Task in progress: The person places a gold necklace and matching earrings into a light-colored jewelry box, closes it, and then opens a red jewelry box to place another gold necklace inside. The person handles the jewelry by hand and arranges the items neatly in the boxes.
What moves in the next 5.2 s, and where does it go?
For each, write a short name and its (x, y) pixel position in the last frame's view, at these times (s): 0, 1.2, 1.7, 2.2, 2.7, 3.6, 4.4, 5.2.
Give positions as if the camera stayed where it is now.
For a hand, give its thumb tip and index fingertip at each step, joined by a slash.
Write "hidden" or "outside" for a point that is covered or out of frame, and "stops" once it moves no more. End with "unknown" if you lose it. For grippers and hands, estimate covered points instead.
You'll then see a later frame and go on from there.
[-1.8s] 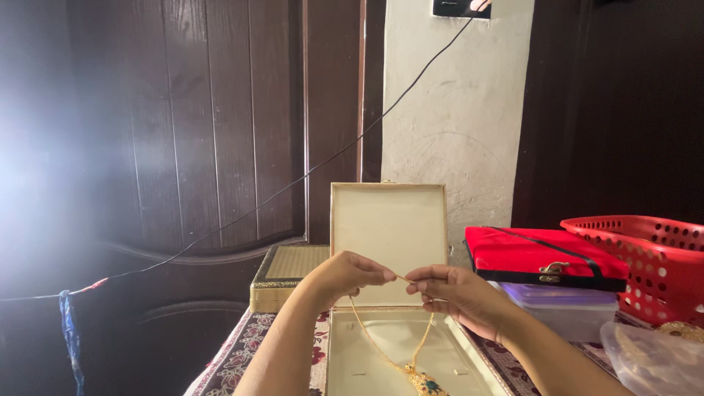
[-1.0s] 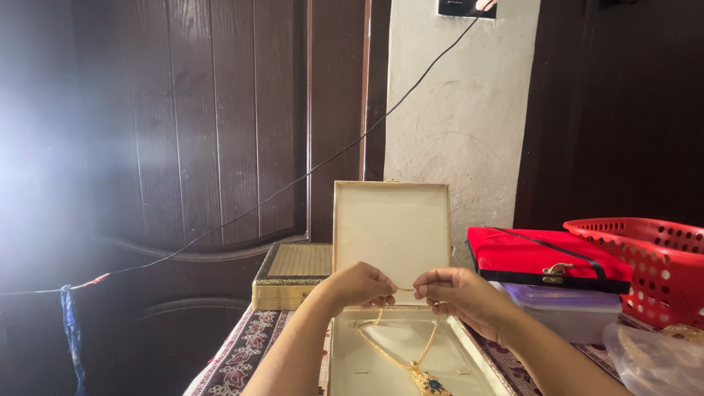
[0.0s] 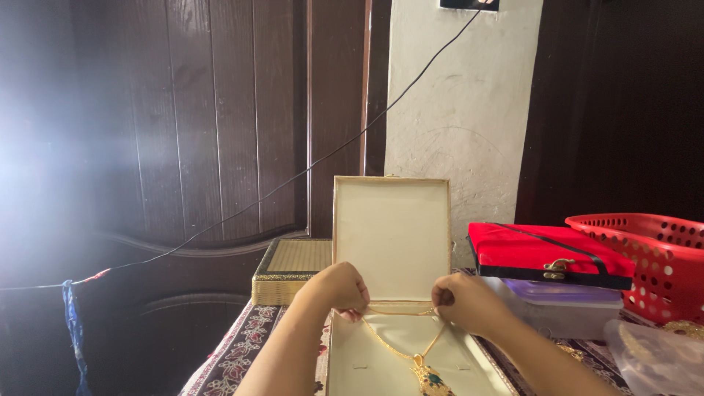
left hand: (358, 310)/(360, 309) (416, 312)/(427, 310) (420, 315)/(423, 311) (418, 319)/(427, 318) (420, 316)/(419, 312) (422, 318)/(424, 313) (419, 320)/(425, 313) (358, 317)/(349, 309)
right hand: (440, 313)/(439, 307) (443, 321)/(437, 313) (446, 320)/(436, 314) (440, 321)/(435, 321) (438, 318)/(441, 315) (438, 325)/(438, 320) (440, 325)/(440, 318) (435, 322)/(428, 312)

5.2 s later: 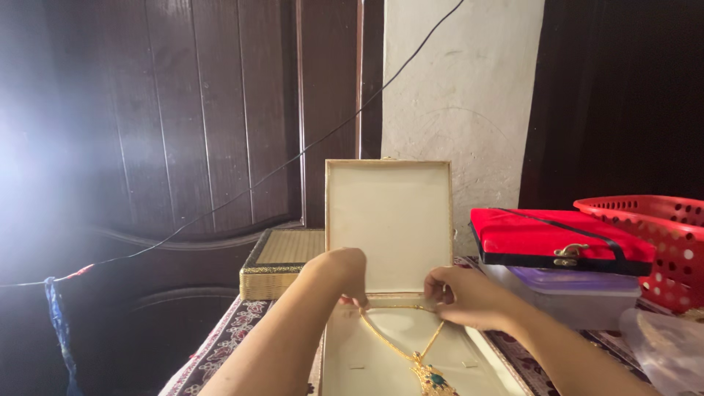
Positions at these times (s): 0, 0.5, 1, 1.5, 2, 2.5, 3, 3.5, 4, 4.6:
left hand: (359, 307)/(349, 300) (358, 315)/(353, 312) (343, 303)/(341, 299) (347, 303)/(347, 305) (340, 308)/(343, 305) (348, 309)/(348, 309) (344, 308)/(343, 302) (340, 305)/(341, 297) stops
right hand: (440, 312)/(432, 300) (406, 317)/(396, 312) (381, 306)/(361, 303) (364, 304)/(359, 300) (358, 303)/(346, 300) (355, 303)/(345, 304) (365, 307)/(351, 304) (363, 307)/(354, 304) stops

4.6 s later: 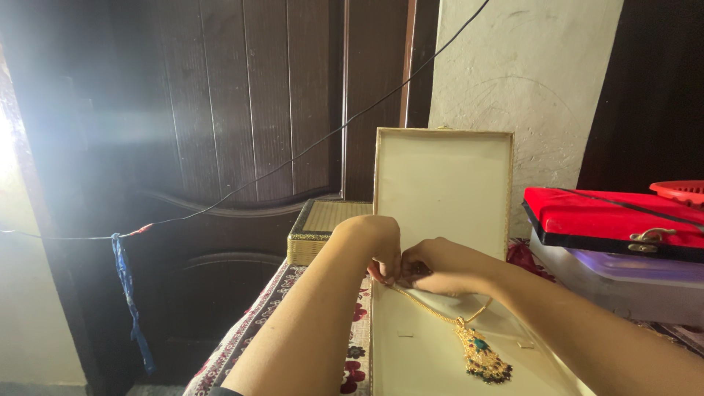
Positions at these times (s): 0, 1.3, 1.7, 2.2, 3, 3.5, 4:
left hand: (383, 282)/(393, 280) (389, 286)/(383, 282) (397, 287)/(389, 278) (393, 280)/(389, 276) (443, 318)/(445, 315) (445, 318)/(448, 311) (413, 276)/(423, 273)
right hand: (409, 284)/(404, 276) (451, 281)/(450, 281) (473, 286)/(469, 288) (466, 284)/(463, 279) (478, 323)/(484, 332) (479, 320)/(485, 330) (483, 284)/(476, 281)

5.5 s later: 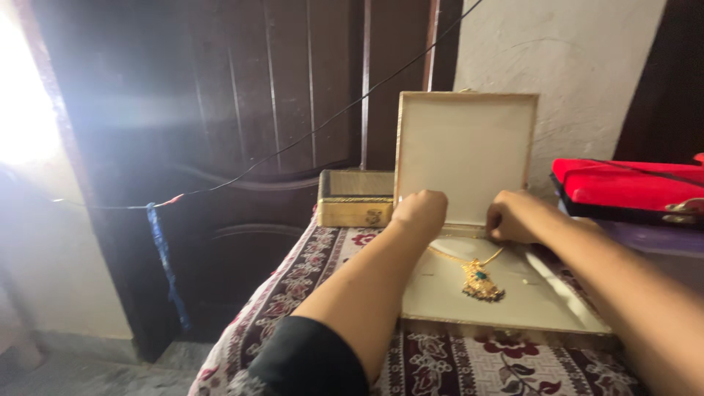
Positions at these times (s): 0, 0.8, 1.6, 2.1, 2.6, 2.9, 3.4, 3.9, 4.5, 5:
gold necklace with green-stone pendant: (474, 266) (480, 252) (488, 256) (491, 260) (491, 259) (488, 259) (488, 259) (489, 259) (491, 253) (491, 261)
left hand: (432, 214)/(436, 215) (501, 229)/(452, 231) (505, 255)/(498, 233) (492, 256)/(496, 247) (486, 256)/(483, 250) (492, 253)/(487, 245) (492, 255)/(487, 245) (490, 255)/(484, 247) (476, 245)/(481, 237) (464, 251)/(473, 234)
right hand: (496, 236)/(491, 232) (500, 236)/(505, 236) (500, 226)/(499, 222) (504, 246)/(494, 239) (502, 249)/(496, 239) (499, 245)/(493, 236) (491, 249)/(492, 240) (493, 250)/(492, 240) (477, 238)/(476, 234) (471, 242)/(473, 232)

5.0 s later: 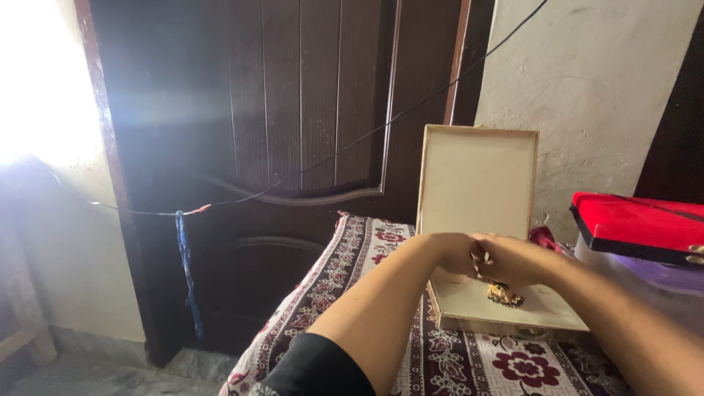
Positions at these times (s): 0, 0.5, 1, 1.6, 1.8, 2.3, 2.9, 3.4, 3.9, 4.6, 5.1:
gold necklace with green-stone pendant: (498, 289) (507, 293) hidden hidden hidden (428, 36) stops
closed gold box with dark patterned border: hidden hidden hidden hidden hidden (318, 336) (318, 336) (318, 336) (318, 336) (352, 342) (354, 349)
left hand: (472, 279)/(481, 262) (479, 286)/(487, 275) (451, 293)/(446, 273) (359, 249)/(354, 235) (352, 265)/(342, 260) (338, 263)/(332, 259) (347, 284)/(337, 281) (308, 237)/(309, 241) (282, 308)/(282, 316) (320, 328)/(320, 334) (323, 327)/(321, 338)
right hand: (479, 270)/(482, 260) (469, 265)/(458, 257) (473, 275)/(464, 260) (363, 249)/(363, 249) (347, 254)/(343, 253) (333, 255)/(340, 243) (340, 267)/(338, 263) (302, 231)/(309, 220) (320, 353)/(330, 358) (339, 358)/(348, 370) (340, 359)/(346, 377)

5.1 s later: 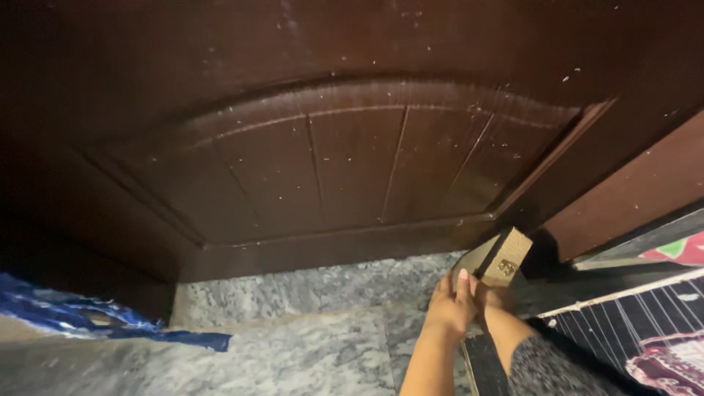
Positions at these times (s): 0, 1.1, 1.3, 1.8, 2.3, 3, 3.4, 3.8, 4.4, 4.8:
closed gold box with dark patterned border: (494, 263) outside hidden hidden hidden hidden hidden hidden hidden hidden
left hand: (463, 271)/(444, 269) outside unknown
right hand: (459, 270)/(469, 285) outside unknown

